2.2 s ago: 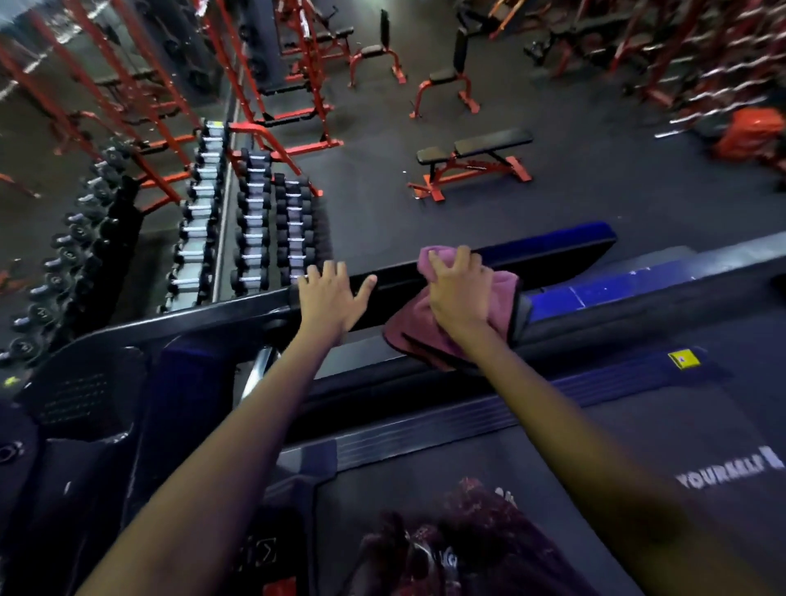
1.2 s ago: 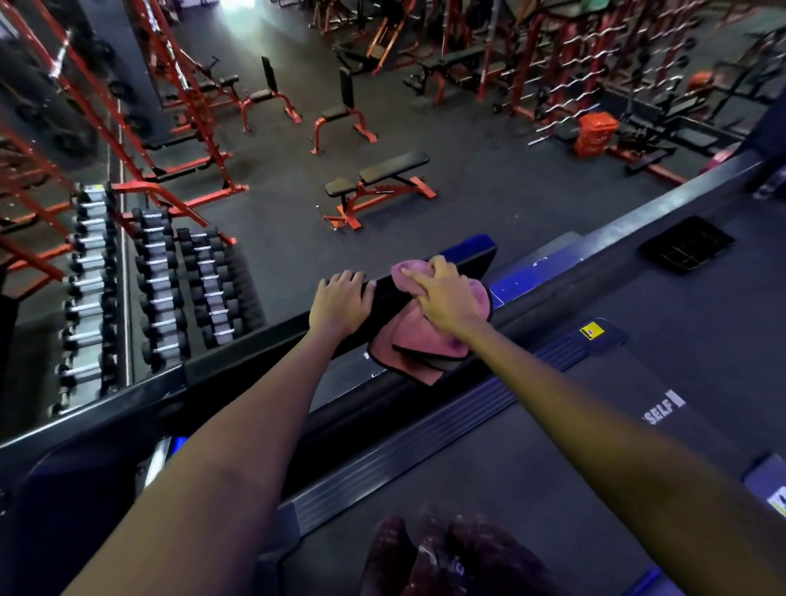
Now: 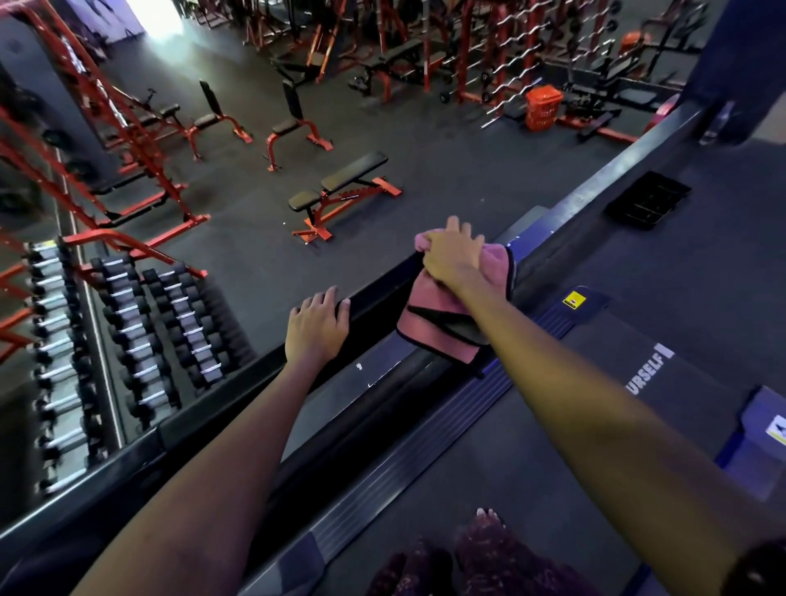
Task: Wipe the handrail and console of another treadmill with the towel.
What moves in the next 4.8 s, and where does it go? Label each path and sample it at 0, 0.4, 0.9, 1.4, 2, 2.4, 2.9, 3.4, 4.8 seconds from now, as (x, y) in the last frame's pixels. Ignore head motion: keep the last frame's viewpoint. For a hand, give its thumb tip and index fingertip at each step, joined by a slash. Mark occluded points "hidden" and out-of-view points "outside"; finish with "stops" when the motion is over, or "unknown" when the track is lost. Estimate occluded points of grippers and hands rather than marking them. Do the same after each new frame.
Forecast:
pink towel with black trim: (451, 299) (449, 299) (446, 298) (420, 313) (411, 324) (386, 347) (371, 358) (345, 372) (294, 434)
left hand: (343, 300)/(332, 289) (344, 301)/(334, 291) (344, 301)/(333, 291) (345, 302)/(334, 291) (344, 301)/(336, 290) (344, 301)/(338, 292) (340, 311)/(335, 291) (261, 394)/(252, 359) (204, 476)/(170, 408)
right hand: (433, 247)/(429, 239) (445, 257)/(442, 240) (441, 244)/(435, 241) (423, 286)/(441, 254) (433, 297)/(442, 286) (404, 317)/(411, 296) (396, 318)/(404, 302) (358, 337)/(358, 314) (261, 441)/(243, 435)

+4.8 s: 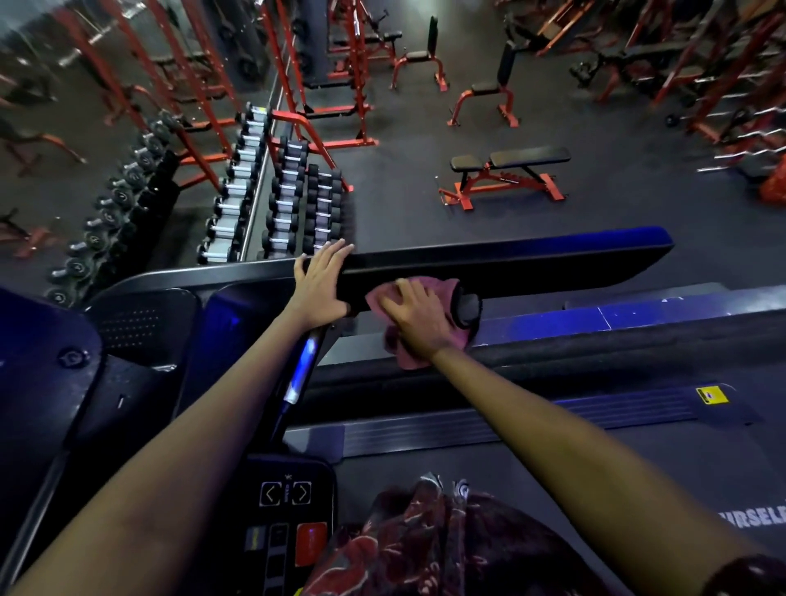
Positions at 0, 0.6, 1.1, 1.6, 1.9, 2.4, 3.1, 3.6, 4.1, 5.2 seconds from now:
pink towel with black trim: (424, 320) (405, 308) (397, 308) (413, 301) (415, 292) (457, 293) (508, 284) (555, 288) (553, 290) (629, 286)
left hand: (351, 307)/(350, 246) (331, 293)/(324, 242) (330, 292)/(322, 239) (335, 296)/(327, 245) (354, 304)/(345, 243) (360, 308)/(348, 244) (380, 294)/(347, 246) (451, 292)/(430, 238) (472, 290)/(431, 241) (522, 301)/(513, 233)
right hand: (399, 309)/(387, 297) (387, 300)/(372, 282) (373, 251)/(360, 242) (387, 260)/(370, 240) (401, 272)/(381, 248) (430, 264)/(412, 244) (491, 253)/(472, 239) (551, 253)/(534, 237) (550, 251)/(531, 238) (646, 250)/(617, 236)

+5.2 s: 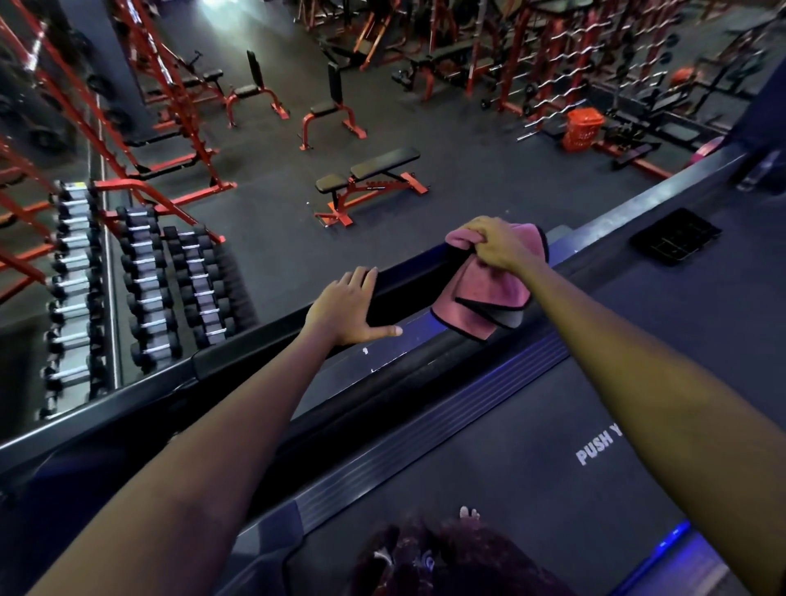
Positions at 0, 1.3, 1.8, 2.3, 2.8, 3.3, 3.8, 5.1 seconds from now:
pink towel with black trim: (489, 280) (483, 275) (490, 285) (491, 289) (504, 294) (533, 226) (517, 235) (491, 242)
left hand: (403, 333)/(374, 268) (410, 272)/(376, 263) (480, 235)/(461, 226) (490, 228)/(465, 225) (491, 225)/(461, 225) (477, 209)/(443, 216) (416, 253)/(365, 270) (380, 259)/(351, 284)
right hand: (489, 246)/(464, 239) (494, 230)/(497, 218) (507, 242)/(500, 234) (501, 250)/(492, 233) (502, 255)/(489, 234) (494, 220)/(476, 221) (481, 223)/(464, 235) (458, 234)/(440, 242)

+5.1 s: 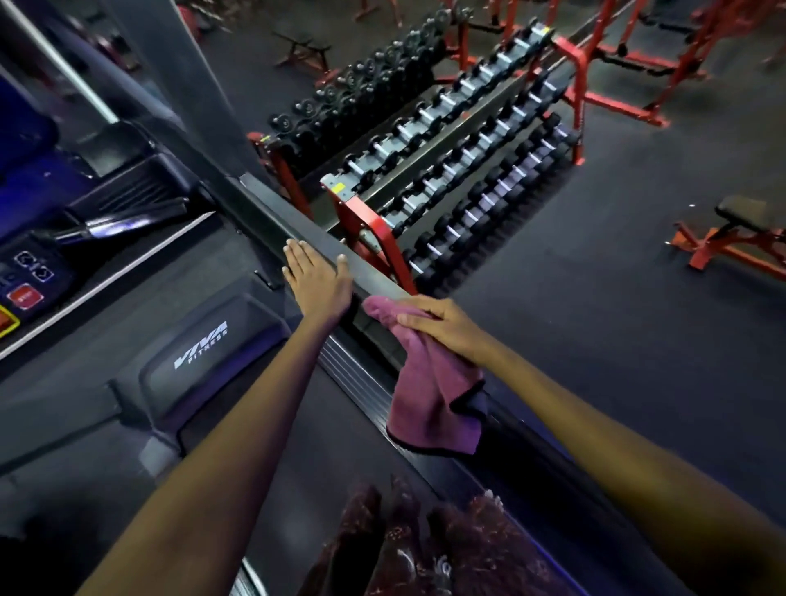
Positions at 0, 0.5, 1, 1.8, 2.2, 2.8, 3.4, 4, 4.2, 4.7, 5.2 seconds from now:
pink towel with black trim: (430, 379) (433, 385) (443, 380) (419, 342) (400, 319) (371, 294) (347, 277) (341, 272) (318, 250) (288, 225) (316, 246)
left hand: (336, 255)/(293, 242) (322, 251)/(283, 246) (320, 253)/(284, 245) (315, 257)/(286, 243) (321, 247)/(287, 242) (332, 245)/(287, 239) (262, 203)/(230, 199) (257, 202)/(226, 194) (259, 204)/(226, 196) (258, 202)/(228, 195) (236, 195)/(228, 194)
right hand: (404, 326)/(395, 311) (418, 332)/(406, 318) (407, 329)/(395, 309) (381, 305)/(369, 286) (361, 287)/(350, 267) (334, 259)/(324, 247) (319, 249)/(311, 237) (312, 244)/(306, 239) (283, 219)/(279, 215) (256, 194)/(251, 191) (279, 217)/(276, 214)

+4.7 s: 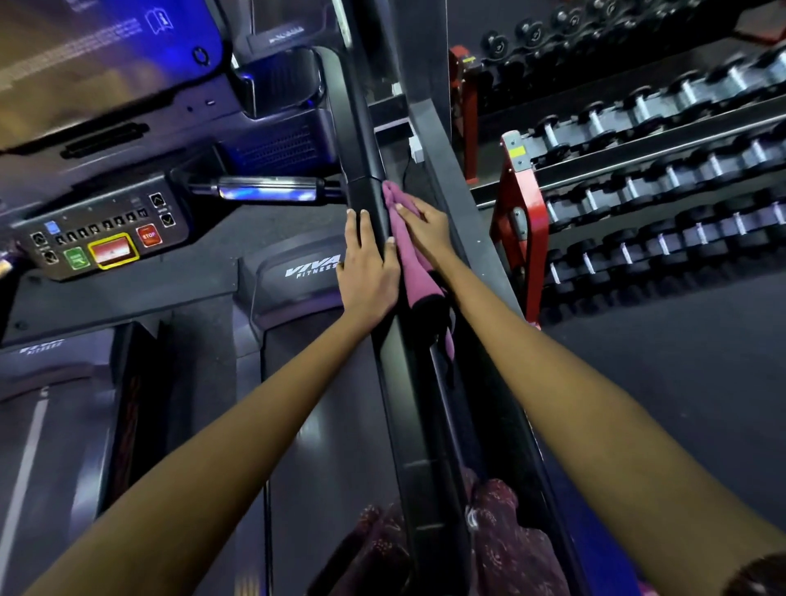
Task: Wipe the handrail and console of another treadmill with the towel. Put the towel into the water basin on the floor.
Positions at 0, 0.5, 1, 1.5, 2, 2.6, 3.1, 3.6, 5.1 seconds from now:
pink towel with black trim: (416, 264) (430, 321) (463, 452) outside outside outside outside outside hidden
left hand: (389, 237)/(362, 209) (365, 226)/(362, 210) (389, 249)/(365, 223) (419, 323)/(387, 283) (434, 406)/(418, 358) (403, 506)/(418, 463) outside outside unknown
right hand: (396, 214)/(394, 203) (403, 272)/(405, 255) (431, 394)/(435, 359) (430, 533)/(426, 486) (438, 588)/(434, 540) outside/(451, 570) outside outside unknown

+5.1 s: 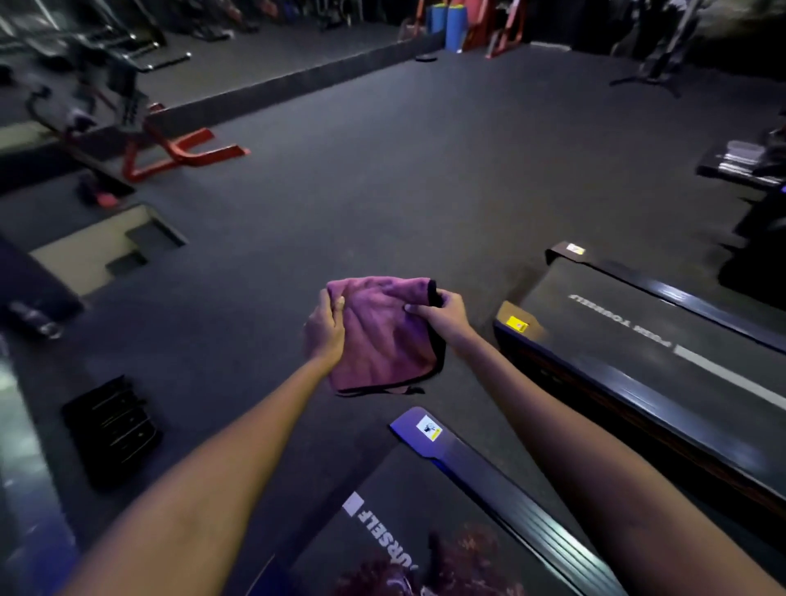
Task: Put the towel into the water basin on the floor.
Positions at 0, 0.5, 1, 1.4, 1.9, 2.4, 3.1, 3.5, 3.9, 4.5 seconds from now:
pink towel with black trim: (384, 334) (331, 265) (314, 230) (307, 262) (351, 206) (398, 163) (471, 125) (516, 111) (536, 105) (576, 90)
left hand: (334, 298)/(326, 296) (290, 241)/(285, 249) (279, 213)/(277, 221) (281, 257)/(278, 262) (332, 193)/(330, 196) (385, 147)/(384, 152) (464, 108)/(462, 114) (510, 97)/(507, 100) (531, 93)/(529, 96) (572, 78)/(570, 81)
right hand: (403, 312)/(410, 304) (347, 250)/(352, 242) (326, 218)/(329, 210) (316, 258)/(318, 253) (361, 201)/(364, 196) (408, 154)/(411, 152) (480, 120)/(485, 118) (525, 107)/(530, 107) (545, 102)/(550, 101) (584, 86)/(589, 86)

